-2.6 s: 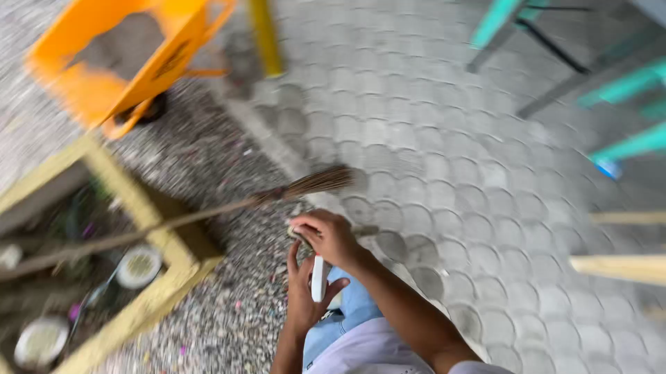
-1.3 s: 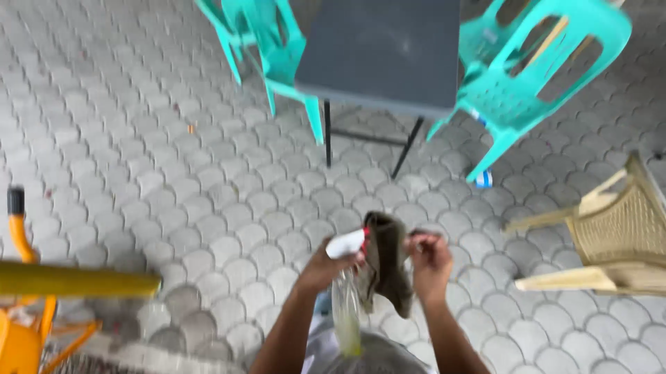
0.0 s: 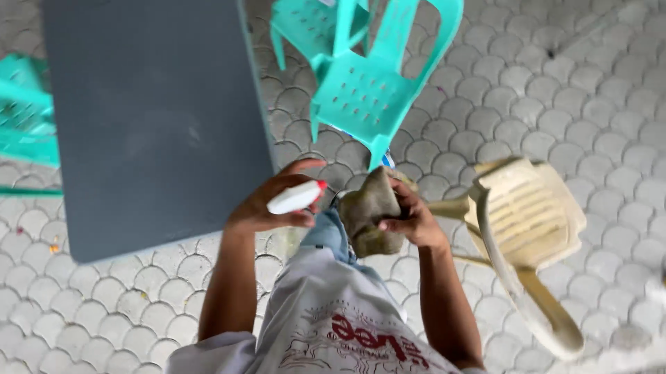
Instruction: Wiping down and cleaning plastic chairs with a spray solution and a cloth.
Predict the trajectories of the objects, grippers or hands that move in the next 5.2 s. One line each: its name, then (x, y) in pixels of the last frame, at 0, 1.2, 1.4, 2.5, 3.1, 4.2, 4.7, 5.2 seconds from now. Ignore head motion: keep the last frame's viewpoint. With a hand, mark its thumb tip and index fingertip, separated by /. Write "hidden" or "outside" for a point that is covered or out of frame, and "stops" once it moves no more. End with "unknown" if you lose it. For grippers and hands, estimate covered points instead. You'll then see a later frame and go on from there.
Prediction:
spray bottle with white and red trigger: (295, 211) (505, 249) (517, 290) (620, 371) (635, 312) (566, 333) (577, 325) (573, 326)
olive-brown cleaning cloth: (373, 212) (651, 348) outside (657, 297) (632, 226) (491, 247) (496, 232) (493, 234)
left hand: (313, 224)/(320, 194) (538, 268)/(534, 249) (552, 300)/(540, 281) (631, 317)/(585, 326) (616, 264)/(585, 290) (551, 309)/(513, 299) (566, 305)/(538, 299) (562, 309)/(542, 305)
right hand: (381, 231)/(383, 180) (659, 349)/outside outside (652, 298)/(659, 276) (634, 230)/(622, 206) (490, 259)/(491, 248) (497, 246)/(496, 233) (499, 261)/(492, 244)

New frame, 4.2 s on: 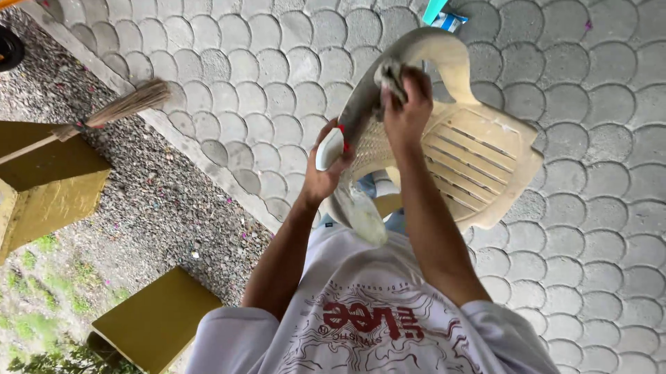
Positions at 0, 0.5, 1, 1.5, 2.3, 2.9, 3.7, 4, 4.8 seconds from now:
spray bottle with white and red trigger: (346, 187) (355, 178) (351, 175) (369, 182) (434, 168) (449, 190) (441, 165) (427, 160) (440, 156)
olive-brown cleaning cloth: (391, 81) (409, 63) (406, 69) (489, 135) (453, 172) (495, 173) (517, 130) (434, 159) (431, 141)
left hand: (359, 161)/(347, 128) (367, 157)/(358, 136) (361, 156)/(354, 142) (384, 178)/(366, 144) (449, 170)/(435, 158) (478, 170)/(452, 171) (455, 162)/(442, 150) (443, 158)/(425, 147) (452, 157)/(434, 143)
right hand: (378, 91)/(390, 80) (394, 80)/(408, 64) (381, 97)/(394, 77) (505, 127)/(517, 119) (444, 181)/(443, 166) (486, 190)/(494, 171) (502, 147)/(516, 126) (436, 173)/(431, 161) (431, 155)/(428, 141)

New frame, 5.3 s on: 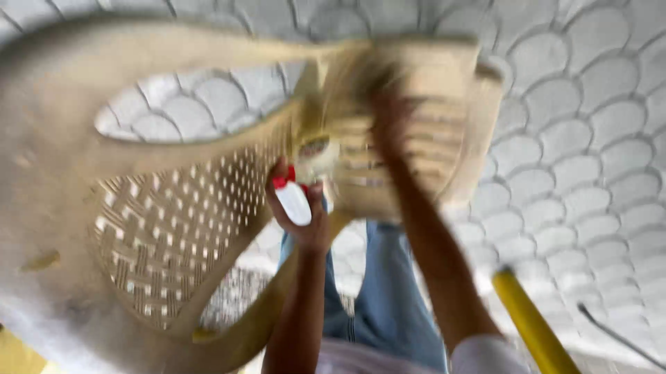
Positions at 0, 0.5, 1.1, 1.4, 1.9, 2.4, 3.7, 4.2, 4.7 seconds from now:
spray bottle with white and red trigger: (305, 182) (312, 146) (362, 113) (354, 110) (355, 105) (353, 112) (366, 128) (364, 129) (347, 179)
olive-brown cleaning cloth: (377, 79) (348, 104) (392, 133) (457, 164) (372, 201) (343, 158) (522, 77) (499, 113) (443, 199)
left hand: (320, 175)/(286, 159) (330, 146)/(292, 132) (386, 119)/(350, 91) (376, 109)/(347, 87) (375, 106)/(347, 89) (371, 121)/(344, 101) (376, 142)/(368, 123) (369, 138)/(359, 124) (384, 181)/(357, 152)
right hand: (391, 103)/(389, 83) (359, 126)/(339, 114) (407, 156)/(406, 136) (450, 164)/(432, 156) (373, 220)/(357, 206) (320, 166)/(324, 148) (492, 90)/(513, 68) (477, 142)/(497, 116) (442, 240)/(438, 224)

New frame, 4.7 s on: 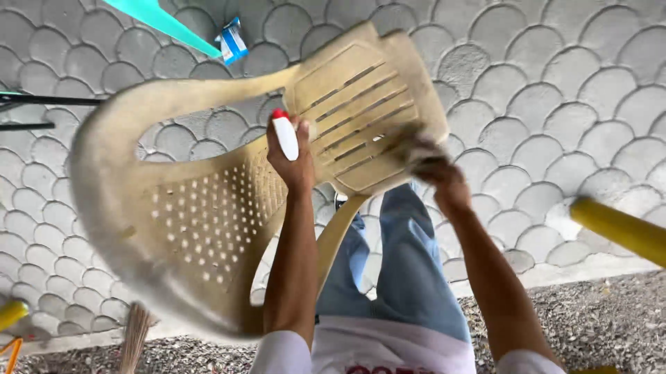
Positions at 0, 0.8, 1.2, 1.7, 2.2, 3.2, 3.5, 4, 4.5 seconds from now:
spray bottle with white and red trigger: (287, 137) (243, 280) (246, 288) (273, 290) (269, 292) (284, 289) (288, 295) (278, 301) (264, 293)
olive-brown cleaning cloth: (416, 148) (329, 239) (333, 244) (333, 126) (323, 160) (195, 202) (264, 244) (300, 112) (397, 181)
left hand: (313, 127)/(283, 116) (223, 334)/(201, 326) (181, 371)/(171, 305) (231, 342)/(216, 289) (214, 339)/(217, 289) (230, 342)/(231, 293) (234, 341)/(232, 297) (231, 339)/(235, 305) (217, 342)/(211, 315)
right hand: (437, 181)/(428, 171) (326, 262)/(310, 241) (317, 249)/(310, 237) (322, 125)/(317, 109) (321, 161)/(308, 150) (190, 210)/(166, 196) (256, 256)/(237, 242) (281, 126)/(292, 105) (400, 186)/(396, 181)

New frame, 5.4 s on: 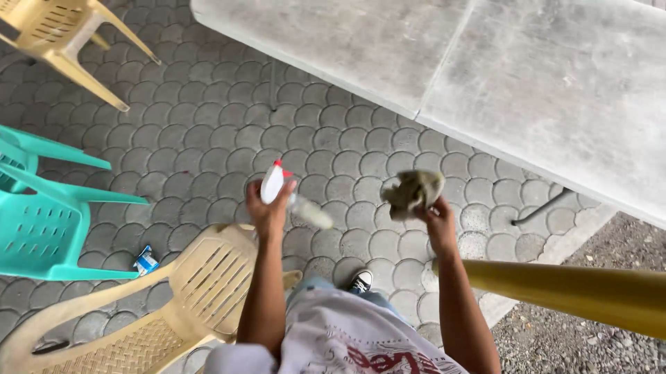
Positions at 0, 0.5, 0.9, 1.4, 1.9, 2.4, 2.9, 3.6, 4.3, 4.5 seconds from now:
spray bottle with white and red trigger: (293, 201) (381, 64) (411, 36) (406, 45) (406, 45) hidden hidden hidden hidden hidden
olive-brown cleaning cloth: (413, 193) (462, 107) (441, 80) (438, 75) (438, 75) hidden hidden hidden hidden hidden
worn beige plastic armchair: (182, 317) (182, 317) (182, 317) (182, 317) (182, 317) (182, 317) (186, 315) (167, 191) (113, 30) (104, 5)
left hand: (304, 177)/(280, 177) (403, 44)/(387, 24) (424, 13)/outside (402, 30)/(364, 7) (283, 285)/(298, 287) outside outside (65, 260)/(67, 260) outside outside
right hand: (416, 206)/(422, 193) (469, 91)/(477, 88) (455, 60)/(464, 52) (433, 50)/(419, 43) (344, 220)/(316, 224) (192, 293)/(176, 294) (104, 313)/(63, 297) (155, 85)/(159, 81) outside outside

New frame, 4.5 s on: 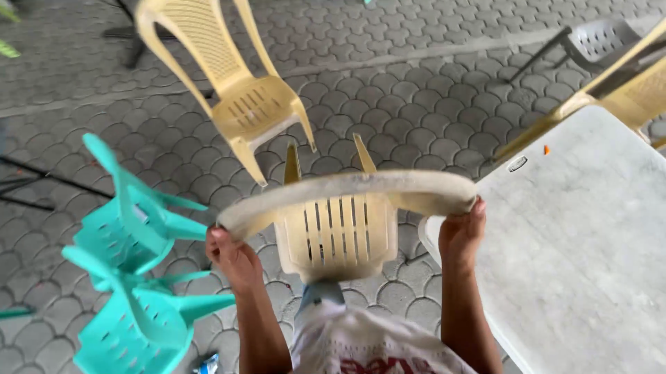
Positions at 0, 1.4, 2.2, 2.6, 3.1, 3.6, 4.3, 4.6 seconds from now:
worn beige plastic armchair: (335, 213) outside outside outside outside outside outside outside
left hand: (216, 231)/(226, 230) outside outside outside outside outside outside outside
right hand: (489, 204)/(470, 198) outside outside outside outside outside outside outside

